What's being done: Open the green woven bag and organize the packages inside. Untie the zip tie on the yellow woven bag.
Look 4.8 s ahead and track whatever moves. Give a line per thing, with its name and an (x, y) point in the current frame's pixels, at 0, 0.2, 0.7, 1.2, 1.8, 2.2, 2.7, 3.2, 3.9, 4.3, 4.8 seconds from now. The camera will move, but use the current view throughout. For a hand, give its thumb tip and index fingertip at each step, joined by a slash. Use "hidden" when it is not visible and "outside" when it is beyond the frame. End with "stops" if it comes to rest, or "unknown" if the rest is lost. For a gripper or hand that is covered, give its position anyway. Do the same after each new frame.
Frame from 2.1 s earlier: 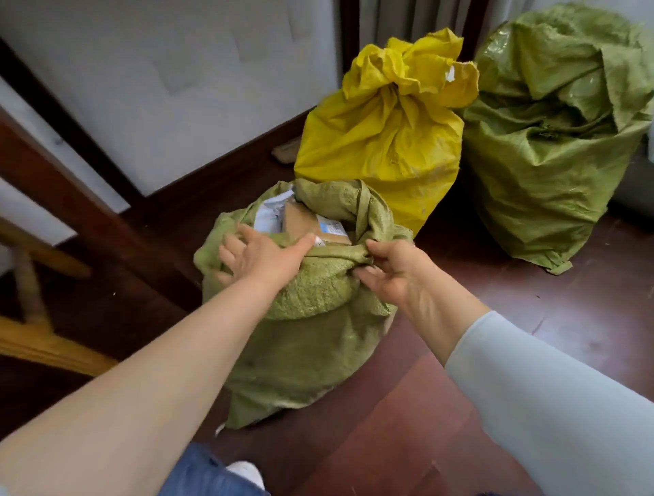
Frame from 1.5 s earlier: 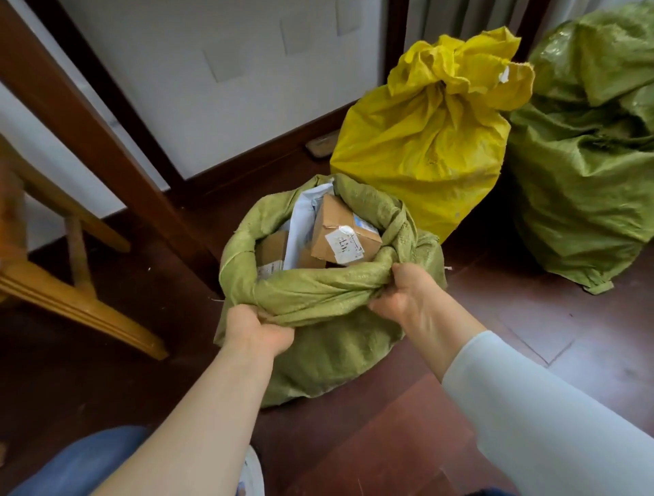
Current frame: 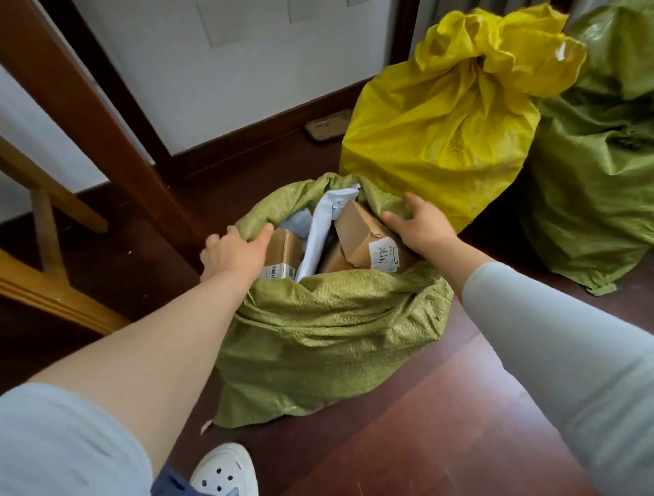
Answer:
green woven bag: (329, 307) (332, 309) (334, 306) (335, 300) (327, 284) (336, 286) (415, 213) stops
yellow woven bag: (450, 123) (450, 123) (450, 123) (450, 123) (450, 123) (450, 123) (450, 123) (450, 123) (466, 135) (451, 133) (460, 152)
left hand: (260, 225)/(233, 229) (248, 237)/(243, 249) (234, 243)/(233, 251) (316, 218)/(329, 175) (342, 348)/(367, 322) (363, 250)/(364, 257) (365, 125)/(377, 138) (517, 91)/outside (457, 92)/(470, 43) outside (516, 111)/(458, 80)
right hand: (382, 210)/(405, 194) (400, 222)/(408, 212) (452, 217)/(449, 243) (406, 199)/(387, 187) (383, 173)/(374, 164) (412, 154)/(394, 145) (511, 161)/(492, 154) (533, 79)/(569, 27) (567, 46)/(567, 47) (474, 118)/(441, 107) (517, 87)/(512, 73)

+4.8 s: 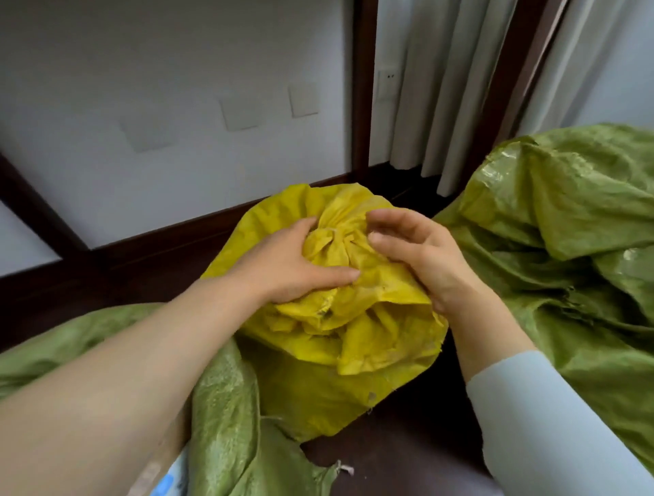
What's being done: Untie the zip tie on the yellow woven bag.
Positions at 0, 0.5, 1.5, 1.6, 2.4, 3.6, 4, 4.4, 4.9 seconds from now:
yellow woven bag: (327, 307) (336, 304) (329, 309) (330, 310) (353, 306) (362, 291) (362, 300) (357, 298) (365, 295)
white zip tie: hidden (352, 249) (352, 249) (352, 249) (352, 249) (352, 249) (378, 236) (373, 235) (391, 239)
left hand: (367, 276)/(323, 216) (337, 257)/(311, 232) (375, 296)/(340, 247) (377, 301)/(334, 240) (397, 289)/(412, 163) (381, 184)/(347, 194) (379, 240)/(365, 215) (391, 235)/(365, 214) (391, 234)/(390, 208)
right hand: (369, 242)/(369, 221) (345, 249)/(346, 226) (361, 259)/(362, 246) (362, 246)/(364, 248) (422, 209)/(402, 212) (378, 203)/(381, 184) (390, 213)/(395, 201) (376, 209)/(371, 204) (394, 220)/(393, 221)

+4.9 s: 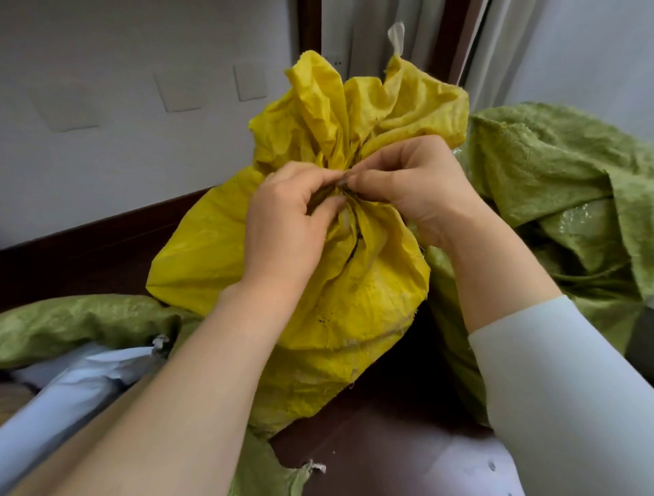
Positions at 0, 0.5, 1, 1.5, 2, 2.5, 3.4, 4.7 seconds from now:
white zip tie: (344, 185) (346, 204) (343, 210) (329, 207) (343, 212) (338, 214) (329, 212) (334, 205)
left hand: (345, 194)/(342, 169) (346, 198)/(341, 194) (346, 208)/(341, 201) (332, 207)/(322, 197) (339, 212)/(341, 209) (337, 212)/(338, 210) (326, 207)/(327, 203) (328, 193)/(326, 189)
right hand: (346, 180)/(346, 179) (340, 193)/(348, 193) (343, 197)/(336, 198) (335, 192)/(331, 191) (352, 208)/(346, 205) (342, 205)/(335, 204) (336, 202)/(333, 193) (341, 198)/(333, 194)

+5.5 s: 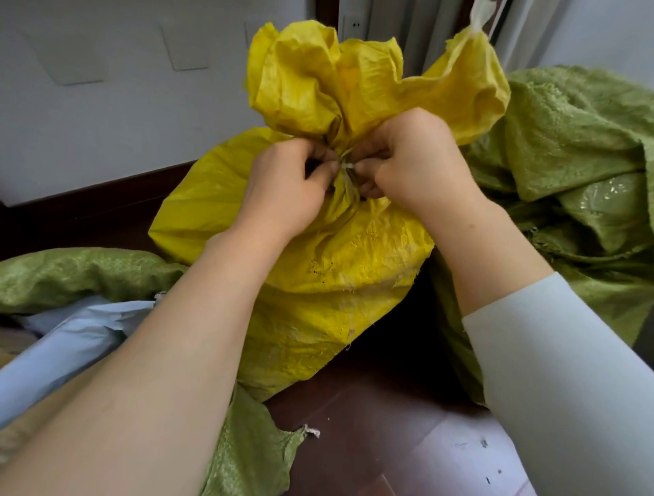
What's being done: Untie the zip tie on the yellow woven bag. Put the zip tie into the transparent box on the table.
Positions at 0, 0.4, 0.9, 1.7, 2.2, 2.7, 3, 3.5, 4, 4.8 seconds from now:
yellow woven bag: (319, 235) (320, 236) (318, 234) (316, 234) (316, 232) (318, 232) (319, 232) (316, 227) (317, 211) outside
white zip tie: (346, 167) (348, 162) (343, 162) (340, 160) (339, 150) (339, 151) (340, 149) (340, 131) (473, 45) hidden
left hand: (336, 156)/(335, 152) (353, 164)/(348, 166) (336, 153)/(337, 152) (338, 155)/(342, 153) (340, 152)/(341, 152) (337, 149)/(339, 145) (339, 147)/(339, 144) (334, 135)/(322, 132) (316, 128)/(274, 78) unknown
right hand: (361, 161)/(348, 161) (357, 162)/(351, 169) (354, 159)/(345, 162) (345, 160)/(339, 154) (346, 141)/(343, 141) (344, 147)/(339, 143) (345, 143)/(339, 138) (353, 134)/(348, 133) (509, 30)/(494, 24) unknown

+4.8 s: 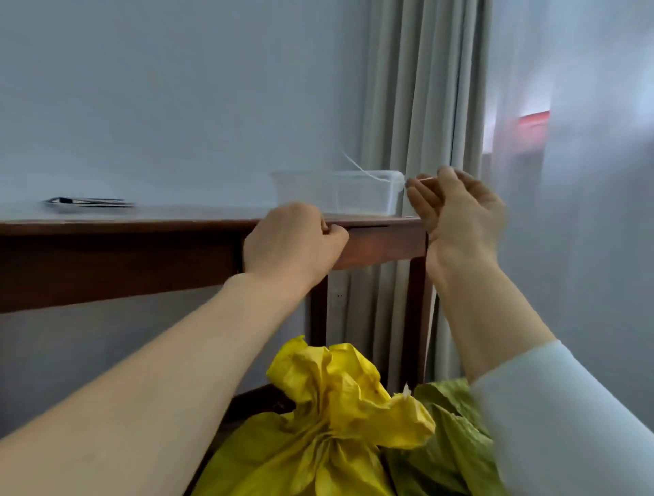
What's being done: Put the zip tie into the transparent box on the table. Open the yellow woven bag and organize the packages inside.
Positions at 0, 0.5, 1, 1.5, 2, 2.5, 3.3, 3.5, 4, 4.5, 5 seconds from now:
yellow woven bag: (317, 435) (317, 435) (317, 435) (317, 435) outside outside outside outside outside outside outside
white zip tie: (372, 175) (365, 151) hidden hidden hidden hidden hidden hidden hidden hidden hidden
left hand: (336, 220)/(322, 234) (310, 185)/(312, 191) (325, 188)/(333, 192) (323, 303)/(336, 298) (326, 419)/(294, 415) (293, 457)/(296, 450) (214, 387)/(216, 395) (236, 390)/(248, 396) (212, 454)/(188, 441) (284, 382)/(270, 408) (223, 404)/(211, 411)
right hand: (444, 170)/(441, 172) (391, 135)/(390, 131) (377, 144)/(373, 142) (361, 304)/(363, 301) (328, 466)/(323, 471) (334, 408)/(356, 365) (354, 402)/(351, 342) (301, 417)/(270, 367) (346, 386)/(338, 387) (324, 488)/(327, 387) (393, 451)/(388, 450)

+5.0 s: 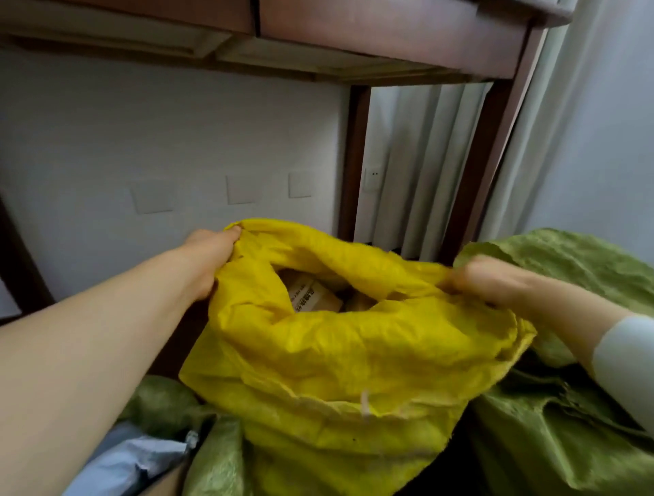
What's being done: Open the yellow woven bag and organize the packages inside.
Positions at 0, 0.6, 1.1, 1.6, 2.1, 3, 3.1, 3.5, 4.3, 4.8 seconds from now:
yellow woven bag: (347, 353) (339, 367) (362, 378) (336, 368) (332, 346) (310, 358) (312, 358) (310, 357) (309, 358) (320, 360)
left hand: (245, 226)/(233, 238) (224, 244)/(226, 256) (376, 242)/(363, 243) (327, 226)/(307, 243) (409, 286)/(385, 232) (255, 279)/(179, 272) (240, 249)/(209, 279) (223, 271)/(242, 288) (244, 223)/(216, 254) (236, 280)/(255, 265)
right hand: (444, 290)/(434, 292) (400, 242)/(398, 255) (398, 191)/(393, 217) (440, 318)/(428, 310) (426, 265)/(424, 270) (368, 277)/(419, 221) (314, 309)/(333, 257) (302, 375)/(326, 284) (330, 375)/(326, 368) (292, 246)/(272, 211)

